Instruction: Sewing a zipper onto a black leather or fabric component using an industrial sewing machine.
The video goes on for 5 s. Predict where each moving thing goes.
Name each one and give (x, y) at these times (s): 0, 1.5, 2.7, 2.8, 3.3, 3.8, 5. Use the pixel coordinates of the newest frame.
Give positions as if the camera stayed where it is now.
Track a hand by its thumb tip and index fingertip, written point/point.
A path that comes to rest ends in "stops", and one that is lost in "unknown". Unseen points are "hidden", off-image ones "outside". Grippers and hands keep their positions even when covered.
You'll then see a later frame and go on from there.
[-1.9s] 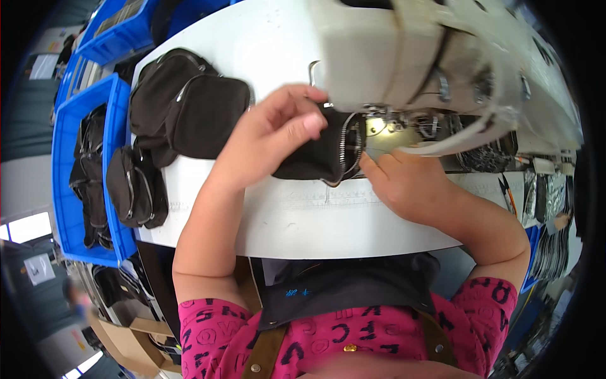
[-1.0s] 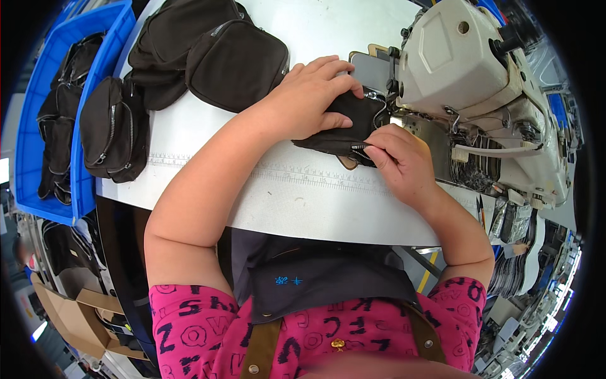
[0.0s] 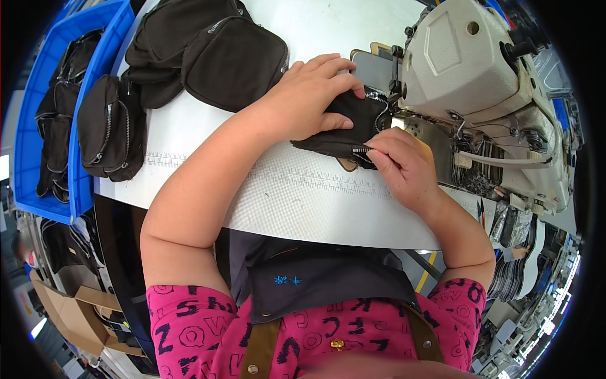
black zippered pouch with plaid lining: (347, 127) (340, 125) (338, 115) (339, 114) (342, 122) (340, 124) (341, 127)
left hand: (345, 120)/(356, 92) (335, 71)/(323, 88) (363, 157)/(383, 153) (354, 157)/(376, 155) (358, 151)/(366, 144) (367, 163)/(377, 155) (347, 129)/(364, 125)
right hand: (370, 154)/(371, 148) (371, 181)/(362, 164) (404, 155)/(401, 140) (401, 151)/(397, 137) (388, 145)/(385, 137) (382, 165)/(375, 148) (382, 143)/(377, 130)

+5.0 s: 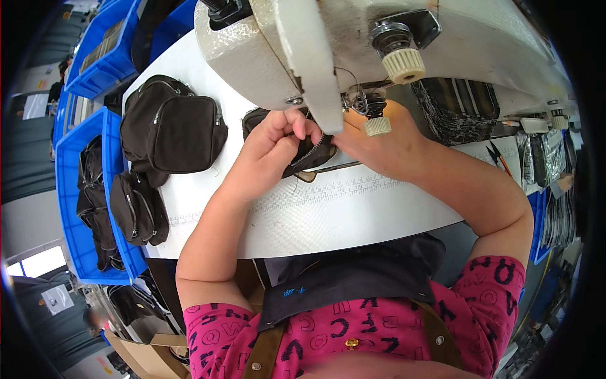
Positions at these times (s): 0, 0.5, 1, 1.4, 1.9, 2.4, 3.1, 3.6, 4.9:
black zippered pouch with plaid lining: (292, 144) (287, 143) (286, 144) (285, 145) (286, 148) (283, 144) (284, 129) (285, 130) (292, 149)
orange-handled thread snips: (499, 159) (499, 159) (499, 159) (499, 159) (499, 159) (499, 159) (499, 159) (497, 162) (356, 155)
left hand: (293, 145)/(301, 136) (307, 158)/(314, 143) (303, 159)/(314, 147) (307, 161)/(317, 150) (309, 173)/(317, 146) (303, 131)/(308, 119) (312, 129)/(312, 122) (313, 127)/(314, 119) (308, 158)/(319, 144)
right hand: (348, 136)/(334, 127) (349, 145)/(341, 138) (348, 148)/(344, 140) (346, 176)/(341, 169) (348, 169)/(340, 159) (347, 167)/(329, 149) (363, 107)/(344, 103) (493, 166)/(493, 148) (367, 156)/(371, 153)

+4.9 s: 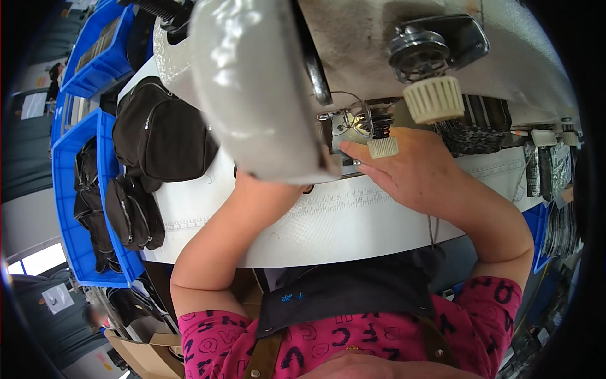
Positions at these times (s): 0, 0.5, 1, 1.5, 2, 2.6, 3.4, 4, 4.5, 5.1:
black zippered pouch with plaid lining: (289, 156) (284, 151) (287, 151) (284, 152) (283, 151) (281, 149) (275, 136) (262, 176) (290, 243) (295, 241)
orange-handled thread snips: (356, 163) (355, 163) (361, 144) (391, 141) (384, 136) (371, 132) (372, 142) (386, 185) (344, 216) (308, 202)
left hand: (306, 165)/(317, 152) (312, 165)/(316, 152) (310, 153)/(317, 140) (309, 148)/(314, 136) (303, 144)/(306, 133) (309, 152)/(319, 140) (318, 151)/(324, 138) (280, 174)/(283, 165) (283, 281)/(284, 262) (267, 239)/(265, 214)
right hand: (368, 165)/(372, 162) (369, 165)/(375, 161) (376, 156)/(363, 138) (377, 139)/(364, 119) (374, 133)/(359, 118) (374, 132)/(360, 117) (381, 153)/(394, 149) (359, 199)/(369, 191) (318, 227)/(317, 214) (294, 213)/(292, 203)

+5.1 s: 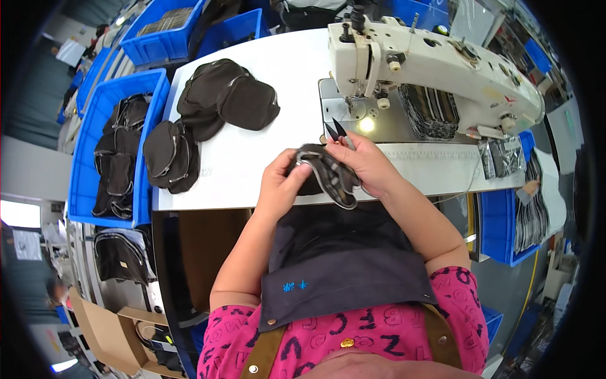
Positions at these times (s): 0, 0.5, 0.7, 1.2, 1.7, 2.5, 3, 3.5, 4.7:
black zippered pouch with plaid lining: (326, 174) (291, 156) (299, 162) (314, 183) (309, 193) (309, 196) (318, 197) (331, 193) (327, 186)
orange-handled thread snips: (344, 138) (402, 143) stops
left hand: (309, 167)/(308, 155) (257, 147)/(266, 131) (235, 164)/(269, 143) (300, 172)/(303, 171) (303, 186)/(307, 180) (310, 186)/(307, 188) (298, 163)/(310, 181) (303, 184)/(307, 180) (304, 179)/(299, 192)
right hand: (332, 148)/(328, 149) (330, 166)/(334, 145) (317, 169)/(313, 160) (328, 189)/(329, 180) (330, 184)/(328, 183) (326, 192)/(330, 194) (338, 192)/(335, 187) (355, 181)/(348, 175) (335, 179)/(335, 179)

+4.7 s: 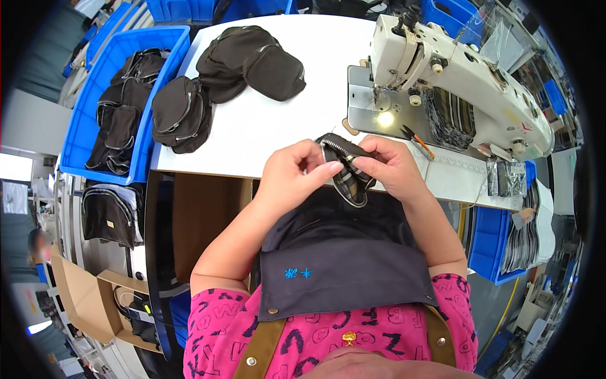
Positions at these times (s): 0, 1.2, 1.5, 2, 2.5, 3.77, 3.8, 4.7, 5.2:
black zippered pouch with plaid lining: (346, 169) (349, 138) (343, 159) (343, 164) (338, 153) (330, 144) (330, 144) (336, 147) (340, 148)
orange-handled thread snips: (419, 142) (419, 142) (419, 142) (419, 142) (419, 142) (359, 160) (358, 160) (398, 158) (371, 169)
left hand: (324, 158)/(315, 170) (334, 153)/(329, 152) (328, 147)/(331, 148) (331, 155)/(328, 141) (317, 137)/(315, 137) (342, 154)/(336, 152) (342, 155)/(336, 154) (349, 152)/(347, 153) (350, 154)/(354, 152)
right hand: (355, 163)/(355, 163) (337, 169)/(344, 164) (343, 162)/(352, 153) (353, 156)/(353, 150) (354, 152)/(355, 142) (334, 171)/(340, 161) (332, 170)/(339, 161) (384, 162)/(376, 157) (375, 166)/(356, 179)

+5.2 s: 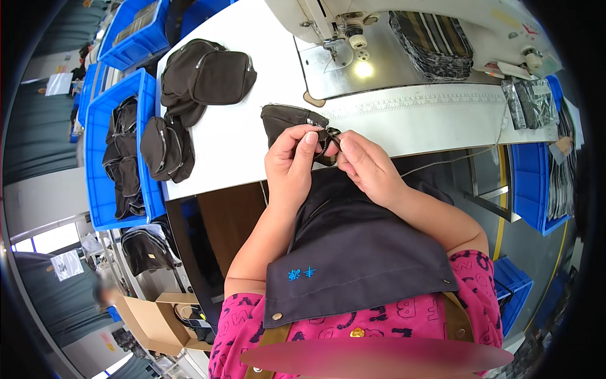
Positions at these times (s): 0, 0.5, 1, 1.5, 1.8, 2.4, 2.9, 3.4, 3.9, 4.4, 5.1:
black zippered pouch with plaid lining: (299, 133) (298, 133) (297, 131) (299, 130) (299, 130) (294, 129) (300, 128) (302, 131) (303, 126) (302, 122) (309, 120)
orange-handled thread snips: (339, 145) (338, 146) (337, 144) (337, 146) (337, 145) (337, 142) (347, 138) (357, 135) (338, 150) (338, 150) (341, 141)
left hand: (312, 135)/(318, 130) (311, 135)/(319, 130) (319, 138)/(322, 131) (318, 138)/(320, 132) (317, 137)/(320, 132) (321, 144)/(321, 138) (326, 149)/(324, 141) (313, 144)/(309, 141) (314, 143)/(312, 140) (308, 139)/(308, 139) (325, 151)/(322, 147)
right hand: (345, 140)/(331, 159) (340, 141)/(330, 158) (341, 140)/(333, 158) (341, 142)/(331, 158) (341, 140)/(330, 158) (338, 140)/(333, 158) (341, 142)/(343, 142) (339, 138)/(348, 130) (347, 143)/(333, 165) (346, 138)/(330, 160) (347, 134)/(335, 150)

